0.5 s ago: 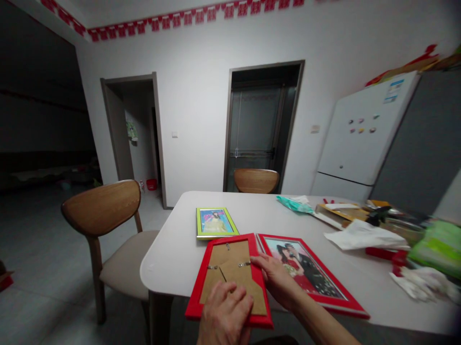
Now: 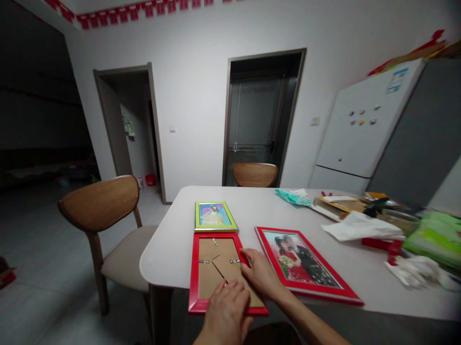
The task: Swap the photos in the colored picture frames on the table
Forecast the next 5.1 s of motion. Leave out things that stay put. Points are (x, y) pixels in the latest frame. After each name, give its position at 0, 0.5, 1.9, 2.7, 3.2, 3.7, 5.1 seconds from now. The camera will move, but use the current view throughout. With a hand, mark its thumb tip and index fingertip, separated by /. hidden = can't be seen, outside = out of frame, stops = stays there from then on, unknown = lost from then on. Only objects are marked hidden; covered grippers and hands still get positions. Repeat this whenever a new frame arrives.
small red picture frame: (224, 271) (225, 272) (221, 272) (224, 273) (226, 281) (228, 273) (238, 271)
brown backing board of red frame: (224, 269) (224, 271) (219, 272) (220, 271) (214, 255) (172, 264) (169, 265)
purple family photo with cream back: hidden hidden hidden hidden hidden (226, 270) (200, 267)
left hand: (249, 320)/(254, 292) (206, 279)/(201, 255) (201, 279)/(197, 255) (204, 277)/(198, 255) (198, 254)/(201, 255) (158, 261)/(157, 264) (177, 283)/(173, 267)
right hand: (245, 263)/(239, 251) (238, 255)/(232, 256) (207, 251)/(207, 252) (227, 279)/(224, 269) (220, 259)/(216, 248) (246, 263)/(243, 250) (256, 261)/(252, 250)

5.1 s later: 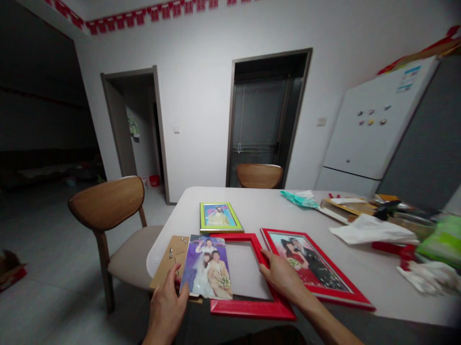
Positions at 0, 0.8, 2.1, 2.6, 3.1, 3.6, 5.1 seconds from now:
small red picture frame: (245, 272) (245, 273) (244, 275) (242, 274) (242, 271) (242, 272) (235, 267)
brown backing board of red frame: (175, 264) (175, 264) (175, 264) (175, 264) (175, 264) (182, 266) (235, 264)
purple family photo with cream back: (207, 267) (208, 266) (245, 268) (240, 268) (238, 268) (240, 269) hidden
left hand: (185, 282)/(181, 266) (200, 299)/(211, 274) (229, 306)/(224, 275) (233, 320)/(227, 282) (235, 320)/(235, 296) (167, 292)/(168, 268) (234, 313)/(229, 296)

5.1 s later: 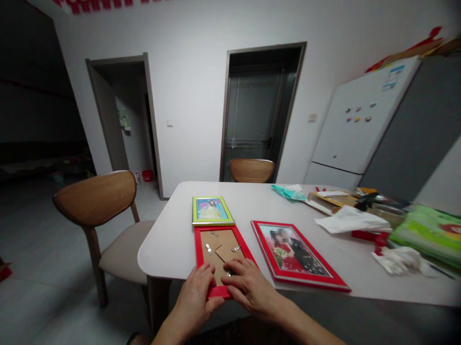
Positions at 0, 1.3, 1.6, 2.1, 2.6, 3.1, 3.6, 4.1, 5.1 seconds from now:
small red picture frame: (225, 258) (226, 261) (223, 262) (224, 264) (223, 264) (227, 256) (263, 233) (294, 247) (296, 249)
purple family photo with cream back: hidden hidden hidden hidden hidden hidden (264, 232) (293, 245) (296, 247)
lime green picture frame: (211, 210) (211, 210) (211, 210) (211, 210) (211, 210) (211, 210) (211, 210) (211, 210) (217, 225)
blue photo of woman in yellow dress with cream back: (211, 209) (211, 209) (211, 209) (211, 209) (211, 209) (211, 209) (211, 209) (211, 209) (216, 223)
left hand: (222, 301)/(218, 286) (219, 301)/(216, 276) (217, 305)/(215, 275) (217, 308)/(215, 277) (216, 312)/(213, 273) (227, 302)/(229, 271) (253, 244)/(234, 223) (274, 269)/(267, 245) (201, 250)/(201, 229)
right hand: (230, 287)/(224, 288) (235, 251)/(230, 248) (210, 252)/(207, 254) (213, 245)/(211, 248) (215, 230)/(216, 228) (253, 234)/(248, 231) (278, 237)/(274, 226) (314, 241)/(307, 236) (233, 245)/(229, 234)

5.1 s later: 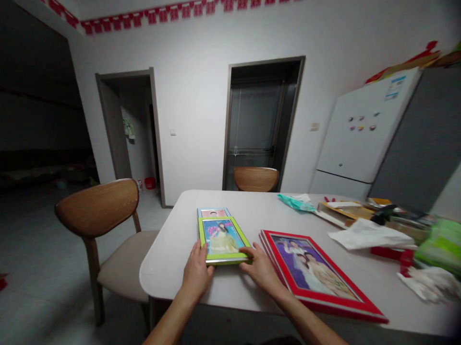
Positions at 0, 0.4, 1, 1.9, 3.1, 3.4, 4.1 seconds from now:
lime green picture frame: (224, 240) (242, 242) (238, 278) (232, 279) (229, 280) (229, 281) (232, 283)
brown backing board of green frame: hidden (264, 286) (253, 283) (238, 282) (233, 284) (228, 285) (233, 286)
blue photo of woman in yellow dress with cream back: (223, 237) (240, 239) hidden hidden hidden hidden hidden
left hand: (208, 267)/(207, 244) (230, 281)/(224, 259) (209, 281)/(202, 262) (207, 291)/(203, 266) (204, 292)/(201, 267) (203, 294)/(200, 268) (205, 296)/(204, 269)
right hand: (243, 263)/(238, 249) (267, 238)/(268, 225) (218, 327)/(202, 306) (247, 266)/(244, 265) (209, 275)/(208, 275) (214, 263)/(214, 265) (222, 252)/(218, 252)

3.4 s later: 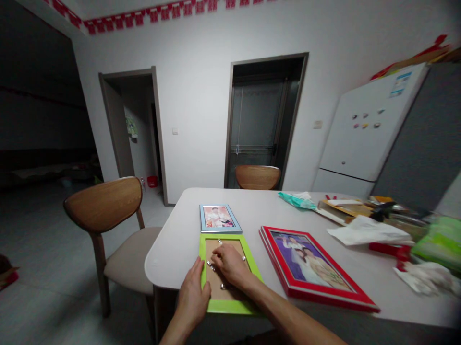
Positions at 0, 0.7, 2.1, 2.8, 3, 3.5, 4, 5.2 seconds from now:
lime green picture frame: (229, 272) (233, 274) (235, 274) (239, 267) (240, 265) (237, 268) (237, 273) (243, 274)
brown backing board of green frame: (227, 271) (232, 274) (179, 262) (180, 269) stops
blue photo of woman in yellow dress with cream back: hidden hidden (234, 272) (235, 261) (233, 258) (203, 265) (205, 265) (219, 253)
left hand: (204, 283)/(202, 260) (206, 285)/(205, 261) (165, 258)/(164, 266) (235, 288)/(228, 261) (246, 288)/(248, 261) (186, 279)/(184, 264) (191, 287)/(187, 265) (205, 256)/(202, 245)
right hand: (215, 256)/(215, 258) (223, 246)/(220, 246) (248, 262)/(248, 252) (255, 250)/(255, 234) (251, 248)/(252, 229) (257, 262)/(252, 246) (256, 265)/(252, 254) (234, 251)/(226, 246)

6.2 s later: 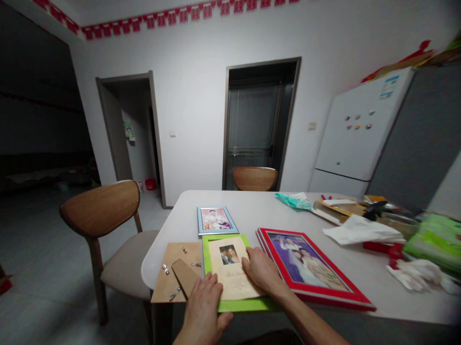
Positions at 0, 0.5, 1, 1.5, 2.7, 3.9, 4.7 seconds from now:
lime green picture frame: (236, 271) (239, 270) (239, 270) (233, 269) (226, 267) (225, 269) (224, 272)
brown backing board of green frame: (178, 271) (179, 271) (193, 262) (234, 270) (226, 266) (221, 268) (217, 270)
left hand: (229, 316)/(227, 287) (165, 301)/(164, 273) (191, 291)/(189, 266) (227, 300)/(226, 282) (214, 308)/(214, 278) (214, 311)/(214, 281) (216, 319)/(213, 285)
right hand: (246, 257)/(247, 254) (194, 287)/(194, 275) (216, 282)/(208, 269) (249, 287)/(239, 275) (239, 262)/(237, 264) (213, 268)/(209, 268) (217, 242)/(219, 245)

